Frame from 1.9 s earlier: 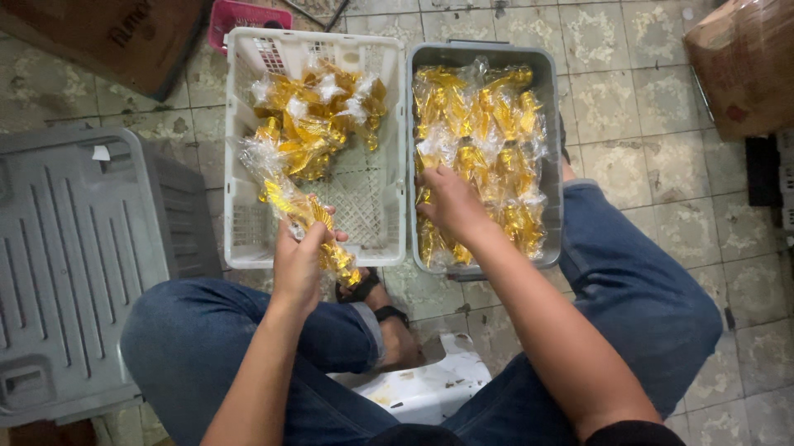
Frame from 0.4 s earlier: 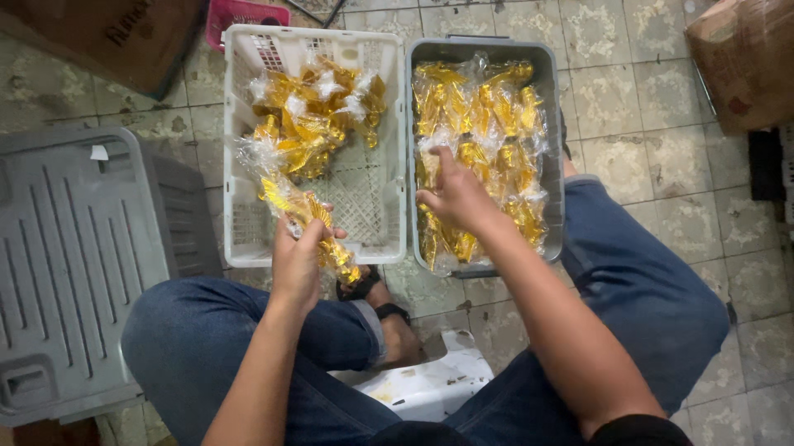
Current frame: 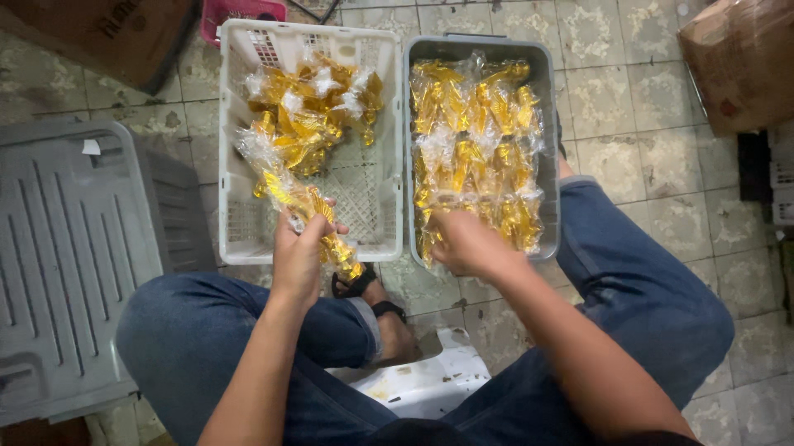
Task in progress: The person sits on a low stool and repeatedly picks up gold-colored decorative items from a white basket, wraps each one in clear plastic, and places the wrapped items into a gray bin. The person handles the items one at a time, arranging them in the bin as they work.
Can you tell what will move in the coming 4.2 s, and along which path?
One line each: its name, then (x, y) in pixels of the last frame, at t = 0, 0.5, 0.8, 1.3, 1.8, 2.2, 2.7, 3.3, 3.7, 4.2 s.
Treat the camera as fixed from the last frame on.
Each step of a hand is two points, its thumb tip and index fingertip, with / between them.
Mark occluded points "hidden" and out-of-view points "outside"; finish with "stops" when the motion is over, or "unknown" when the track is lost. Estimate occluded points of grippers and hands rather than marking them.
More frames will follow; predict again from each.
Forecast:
gold winged figurine in plastic: (428, 181) (428, 179) (428, 179) (426, 172) (430, 163) (431, 160) (425, 168) stops
right hand: (432, 253)/(431, 235) (430, 243)/(432, 230) (427, 239)/(432, 236) (426, 181)/(429, 169) (438, 180)/(440, 169) (444, 173)/(444, 166) (435, 184)/(439, 180) (435, 185)/(438, 175) (417, 189)/(421, 183) (415, 193)/(418, 175)

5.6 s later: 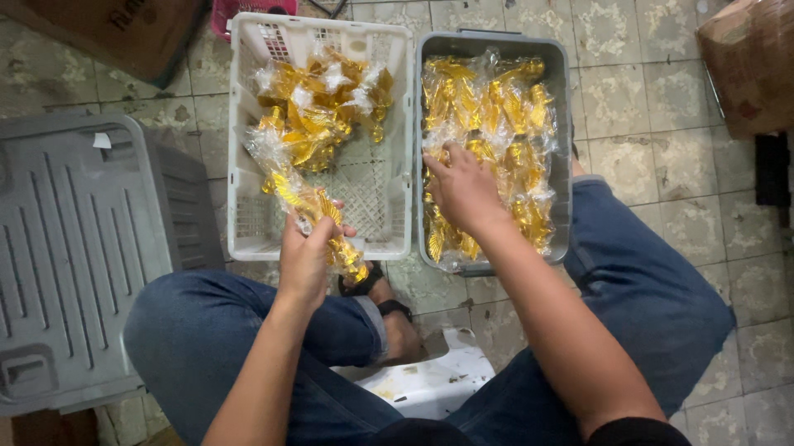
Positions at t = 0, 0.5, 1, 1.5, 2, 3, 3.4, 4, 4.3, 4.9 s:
gold winged figurine in plastic: hidden hidden hidden (399, 246) (435, 220) (393, 245) (469, 166) (459, 163) (456, 167) (451, 167)
gold winged figurine in plastic: hidden hidden hidden (378, 244) (355, 224) (361, 227) (355, 223) stops
gold winged figurine in plastic: (319, 221) (320, 221) (340, 218) (366, 247) (338, 227) (347, 236) (341, 234) stops
left hand: (341, 230)/(326, 199) (343, 230)/(331, 200) (366, 235)/(356, 204) (403, 254)/(386, 216) (361, 209)/(356, 203) (387, 235)/(361, 219) (374, 225)/(360, 211) stops
right hand: (438, 187)/(425, 160) (435, 188)/(426, 159) (409, 175)/(406, 152) (392, 231)/(389, 237) (448, 207)/(430, 196) (392, 244)/(400, 235) (452, 166)/(469, 147) (458, 166)/(458, 158) (451, 178)/(448, 163) (460, 186)/(453, 173)

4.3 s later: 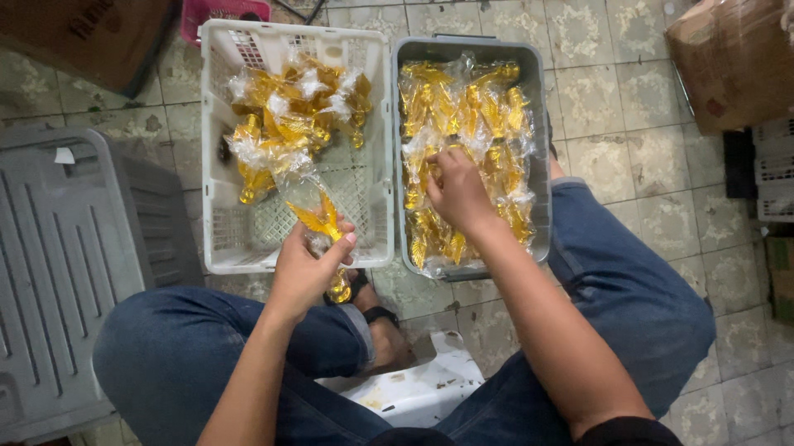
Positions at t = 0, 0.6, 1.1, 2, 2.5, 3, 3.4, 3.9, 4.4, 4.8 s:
gold winged figurine in plastic: (330, 235) (332, 234) (331, 235) (331, 237) (355, 228) (375, 211) (371, 206) (376, 197) (458, 162) (455, 163)
gold winged figurine in plastic: (318, 245) (318, 244) (317, 244) (318, 245) (330, 244) (342, 243) (352, 242) (349, 244) (336, 241) (338, 240)
left hand: (350, 236)/(338, 220) (353, 236)/(341, 220) (353, 237)/(339, 221) (353, 238)/(339, 220) (348, 237)/(356, 221) (369, 251)/(370, 198) (370, 245)/(353, 195) (364, 243)/(349, 194) (356, 235)/(345, 194) (355, 235)/(350, 201)
right hand: (430, 182)/(426, 168) (440, 190)/(432, 177) (415, 197)/(407, 172) (416, 200)/(405, 173) (370, 192)/(352, 192) (365, 208)/(386, 186) (365, 212)/(385, 192) (364, 216)/(393, 174) (446, 182)/(447, 160) (448, 183)/(454, 166)

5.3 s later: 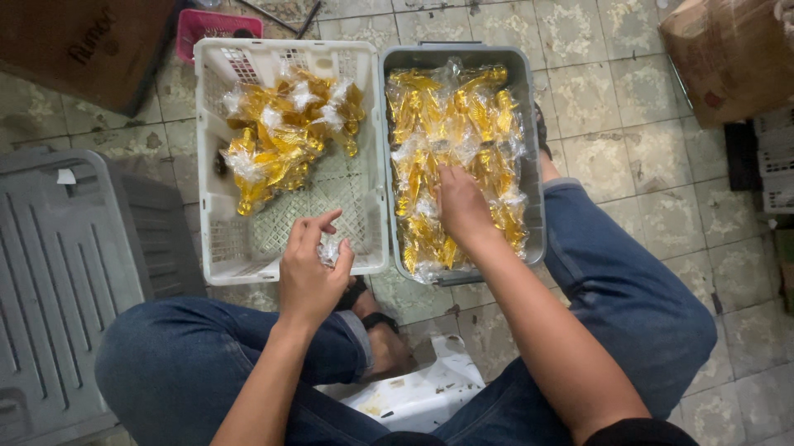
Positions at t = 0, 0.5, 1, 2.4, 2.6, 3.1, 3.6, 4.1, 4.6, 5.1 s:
gold winged figurine in plastic: (329, 250) (329, 250) (328, 250) (353, 230) (360, 228) (354, 219) (381, 211) (380, 212) (473, 155) (466, 167)
left hand: (344, 247)/(341, 214) (343, 245)/(341, 213) (342, 245)/(341, 213) (307, 216)/(325, 208) (347, 232)/(330, 214) (356, 239)/(341, 219) (347, 235)/(340, 216) (370, 253)/(366, 238) (349, 237)/(348, 225) (353, 237)/(352, 227)
right hand: (439, 192)/(440, 172) (456, 183)/(450, 165) (448, 197)/(441, 179) (382, 233)/(367, 217) (389, 225)/(371, 212) (373, 210)/(380, 192) (382, 211)/(402, 176) (370, 218)/(394, 176) (461, 167)/(476, 129) (455, 179)/(463, 155)

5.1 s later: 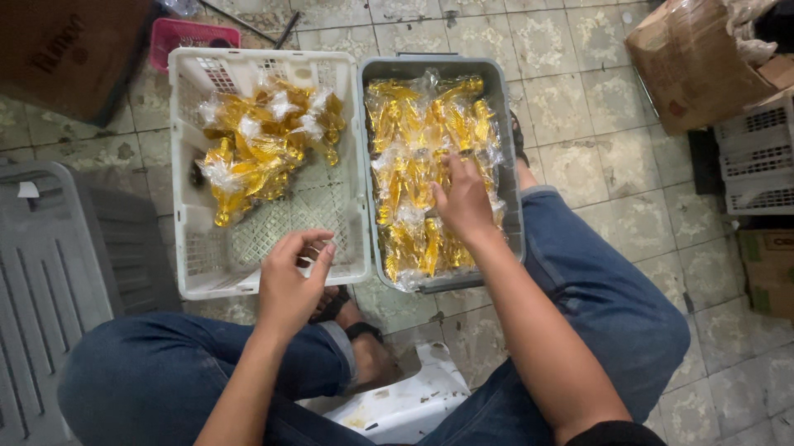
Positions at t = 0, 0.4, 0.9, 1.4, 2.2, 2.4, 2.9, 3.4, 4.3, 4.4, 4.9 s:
bunch of wrapped gold figurines: (267, 155) (267, 155) (267, 155) (267, 155) (267, 155) (267, 155) (249, 144) (273, 157) (332, 208) (336, 211) (351, 240)
left hand: (331, 247)/(330, 236) (432, 221)/(434, 190) (429, 223)/(428, 199) (429, 228)/(430, 200) (424, 224)/(433, 196) (368, 175)/(378, 152) (274, 172)/(258, 127) (288, 155)/(279, 142) (282, 167)/(301, 174) (295, 178)/(291, 176) (332, 255)/(348, 221)
right hand: (434, 187)/(441, 163) (434, 189)/(437, 168) (438, 198)/(441, 178) (439, 202)/(439, 180) (441, 201)/(441, 176) (450, 198)/(452, 156) (462, 233)/(454, 178) (457, 232)/(455, 184) (334, 275)/(344, 232) (335, 268)/(355, 249) (370, 263)/(353, 241)

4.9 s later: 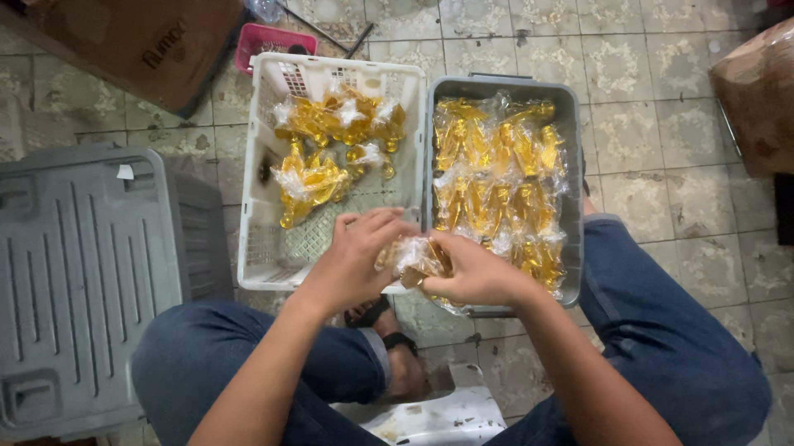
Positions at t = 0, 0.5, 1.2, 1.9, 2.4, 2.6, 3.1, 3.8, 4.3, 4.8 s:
bunch of wrapped gold figurines: (413, 258) (402, 246) (394, 284) (366, 301) (395, 257) (400, 257) (400, 255) (403, 257) (408, 277) (418, 286)
left hand: (395, 271)/(415, 240) (399, 251)/(392, 238) (388, 242)/(390, 254) (341, 280)/(349, 285) (371, 229)/(383, 225) (390, 238)/(387, 229) (411, 256)/(393, 241) (378, 224)/(385, 207) (416, 228)/(415, 220) (394, 227)/(380, 249)
right hand: (431, 285)/(415, 260) (403, 273)/(391, 221) (416, 269)/(409, 260) (424, 301)/(426, 314) (405, 247)/(394, 222) (398, 237)/(399, 227) (407, 260)/(400, 248) (412, 277)/(410, 280) (395, 279)/(396, 278) (400, 287)/(410, 293)

